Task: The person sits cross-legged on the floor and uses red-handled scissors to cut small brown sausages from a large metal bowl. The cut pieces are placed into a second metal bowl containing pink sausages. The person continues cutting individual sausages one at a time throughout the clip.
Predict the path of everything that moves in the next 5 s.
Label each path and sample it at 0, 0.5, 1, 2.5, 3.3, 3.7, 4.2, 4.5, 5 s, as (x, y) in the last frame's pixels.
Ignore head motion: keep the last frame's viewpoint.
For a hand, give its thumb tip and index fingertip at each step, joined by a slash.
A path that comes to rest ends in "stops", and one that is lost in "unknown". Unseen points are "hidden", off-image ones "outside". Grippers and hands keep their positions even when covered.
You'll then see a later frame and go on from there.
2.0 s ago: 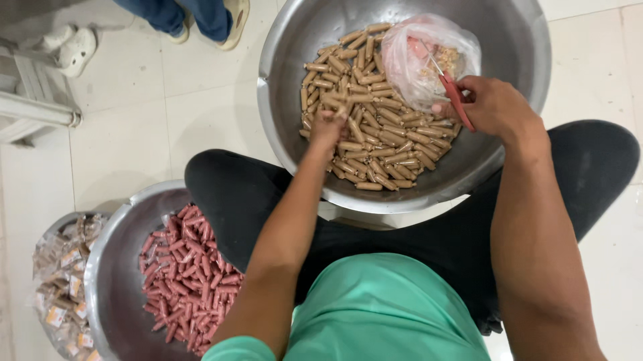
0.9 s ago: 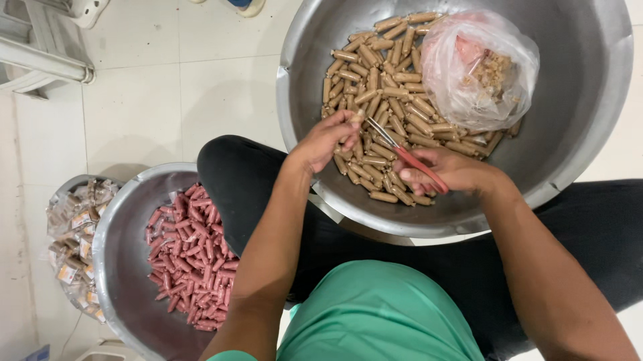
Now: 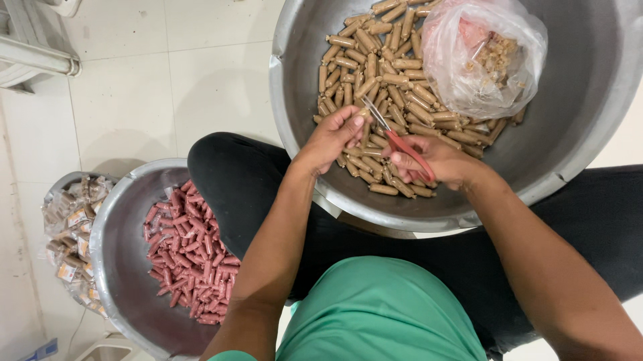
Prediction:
red-handled scissors: (398, 141) (415, 124) (446, 127) (433, 136) (419, 133) (419, 136) (411, 132) (418, 127) (413, 139)
string of brown sausages: (361, 118) (386, 125) (410, 98) (385, 98) (361, 98) (377, 95) (384, 108) (375, 98) (382, 100)
left hand: (362, 117)/(366, 120) (379, 128)/(388, 134) (422, 102)/(427, 86) (387, 111)/(394, 90) (362, 102)/(368, 100) (382, 113)/(382, 95) (385, 119)/(389, 116) (366, 99)/(372, 83) (379, 112)/(386, 88)
right hand: (388, 158)/(386, 159) (405, 142)/(399, 147) (426, 150)/(441, 124) (420, 162)/(427, 150) (407, 157)/(414, 147) (416, 167)/(420, 156) (399, 155)/(405, 145) (403, 150)/(410, 144) (401, 165)/(414, 158)

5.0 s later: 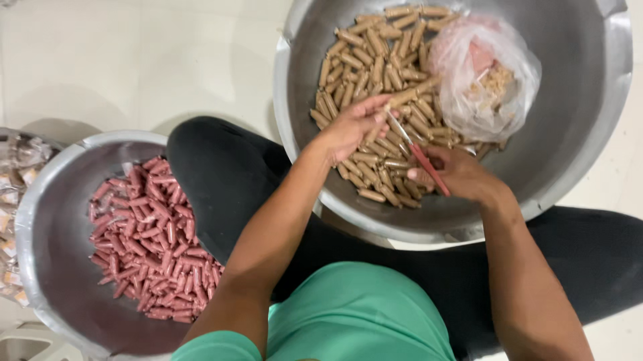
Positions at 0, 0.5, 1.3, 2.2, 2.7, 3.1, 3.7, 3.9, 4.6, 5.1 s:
red-handled scissors: (417, 151) (416, 151) (418, 154) (421, 147) (444, 133) (417, 155) (412, 151) (422, 145) (412, 155) (420, 146)
string of brown sausages: (388, 106) (389, 120) (389, 107) (378, 126) (365, 98) (380, 114) (386, 122) (342, 105) (380, 123) (352, 114)
left hand: (384, 118)/(393, 95) (385, 132)/(400, 108) (384, 120)/(393, 104) (382, 132)/(399, 126) (366, 105)/(370, 109) (375, 127)/(382, 103) (379, 131)/(394, 109) (350, 89)/(356, 87) (376, 128)/(389, 122) (352, 81)/(369, 75)
right hand: (403, 175)/(413, 169) (405, 175)/(413, 164) (404, 177)/(408, 162) (410, 174)/(415, 160) (429, 155)/(429, 145) (404, 179)/(409, 166) (405, 177)/(409, 170) (412, 168)/(407, 161) (398, 179)/(405, 165) (409, 170)/(407, 161)

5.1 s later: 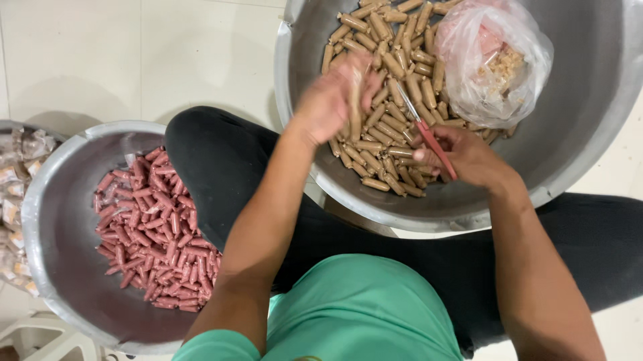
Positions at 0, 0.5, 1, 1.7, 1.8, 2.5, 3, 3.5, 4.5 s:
red-handled scissors: (425, 131) (419, 139) (424, 133) (417, 140) (421, 138) (418, 142) (429, 133) (457, 115) (461, 105)
string of brown sausages: (355, 98) (383, 93) (357, 94) (389, 108) (391, 108) (384, 102) hidden hidden hidden
left hand: (355, 64)/(372, 57) (379, 107)/(390, 95) (359, 82)/(365, 77) (385, 121)/(397, 113) (384, 119)/(397, 111) (382, 113)/(390, 101) (385, 135)/(390, 111) (386, 51)/(377, 27) (404, 4)/outside
right hand: (414, 157)/(412, 147) (405, 164)/(412, 151) (412, 159)/(417, 149) (405, 166)/(411, 151) (410, 164)/(418, 155) (406, 169)/(409, 152) (412, 156)/(419, 148) (444, 140)/(444, 131) (445, 131)/(445, 115)

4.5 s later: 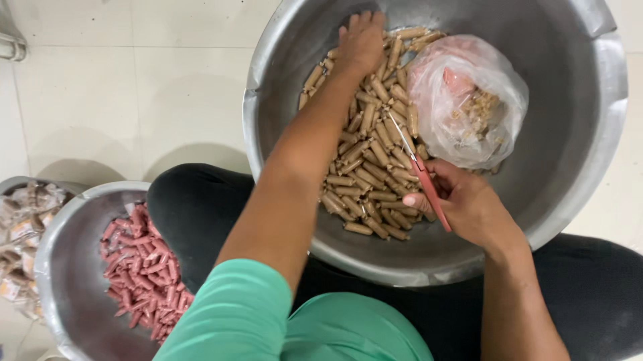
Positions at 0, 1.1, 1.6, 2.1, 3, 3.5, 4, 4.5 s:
red-handled scissors: (421, 170) (437, 182) (466, 174) (489, 175) (473, 180) (479, 173) (457, 179) (387, 197)
string of brown sausages: hidden (320, 160) (294, 131) (197, 167) (452, 137) (453, 131) (352, 105) (345, 142)
left hand: (374, 47)/(380, 22) (325, 192)/(334, 149) (217, 58)/(251, 63) (299, 75)/(304, 63) (449, 151)/(463, 129) (446, 144)/(458, 128) (378, 123)/(380, 113) (336, 149)/(351, 133)
right hand: (405, 199)/(408, 178) (418, 207)/(423, 186) (443, 203)/(449, 178) (463, 205)/(467, 179) (451, 202)/(457, 180) (457, 191)/(466, 197) (442, 195)/(443, 190) (377, 226)/(377, 200)

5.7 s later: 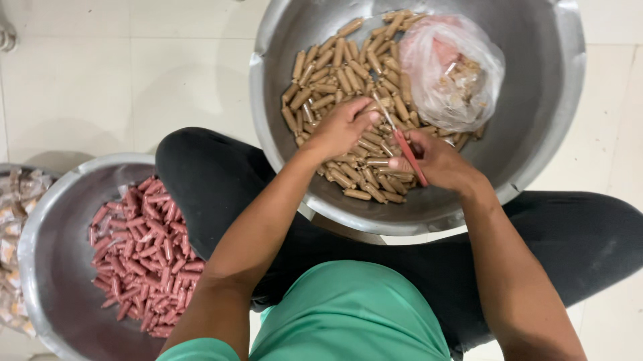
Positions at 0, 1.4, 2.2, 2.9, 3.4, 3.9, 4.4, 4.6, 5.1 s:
red-handled scissors: (401, 139) (403, 140) (399, 142) (388, 148) (392, 139) (389, 144) (388, 146) (387, 149) (393, 140)
string of brown sausages: (372, 106) (369, 105) (332, 104) (357, 126) (340, 115) (349, 105) (353, 121) (356, 125) (313, 95)
left hand: (374, 121)/(379, 112) (361, 109)/(371, 102) (336, 106)/(341, 107) (353, 133)/(369, 131) (344, 112)/(358, 118) (349, 111)/(354, 104) (352, 128)/(364, 126) (354, 136)/(362, 136) (318, 93)/(324, 94)
right hand: (385, 163)/(390, 142) (393, 165)/(396, 156) (390, 166)/(401, 165) (380, 172)/(384, 161) (382, 166)/(387, 156) (379, 168)/(385, 158) (378, 172)/(386, 161) (378, 174)/(385, 163) (384, 164)/(393, 164)

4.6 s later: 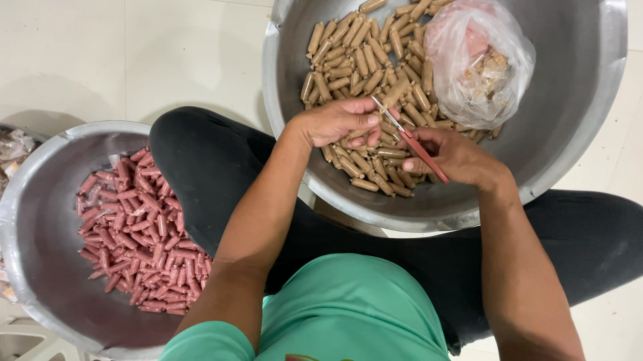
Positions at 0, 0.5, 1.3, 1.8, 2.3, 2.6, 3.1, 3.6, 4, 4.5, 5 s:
red-handled scissors: (410, 139) (416, 129) (413, 129) (430, 130) (500, 125) (486, 132) (425, 134) (410, 130) (406, 128) (431, 128) (489, 122)
string of brown sausages: (381, 110) (332, 72) (380, 102) (399, 100) (472, 91) (386, 70) (385, 86) (370, 94) (373, 99) (408, 94) (459, 88)
left hand: (379, 121)/(386, 123) (338, 70)/(344, 72) (375, 110)/(392, 99) (406, 105)/(404, 111) (475, 97)/(473, 102) (393, 88)/(397, 86) (381, 98)/(395, 87) (370, 105)/(377, 93) (370, 109)/(381, 93) (412, 102)/(419, 88) (461, 98)/(462, 91)
right hand: (398, 165)/(405, 153) (404, 155)/(413, 155) (399, 151)/(405, 143) (413, 153)/(423, 139) (478, 142)/(483, 144) (468, 149)/(472, 145) (412, 162)/(418, 156) (396, 155)/(406, 152) (395, 156)/(399, 147) (413, 150)/(421, 131) (469, 138)/(477, 145)

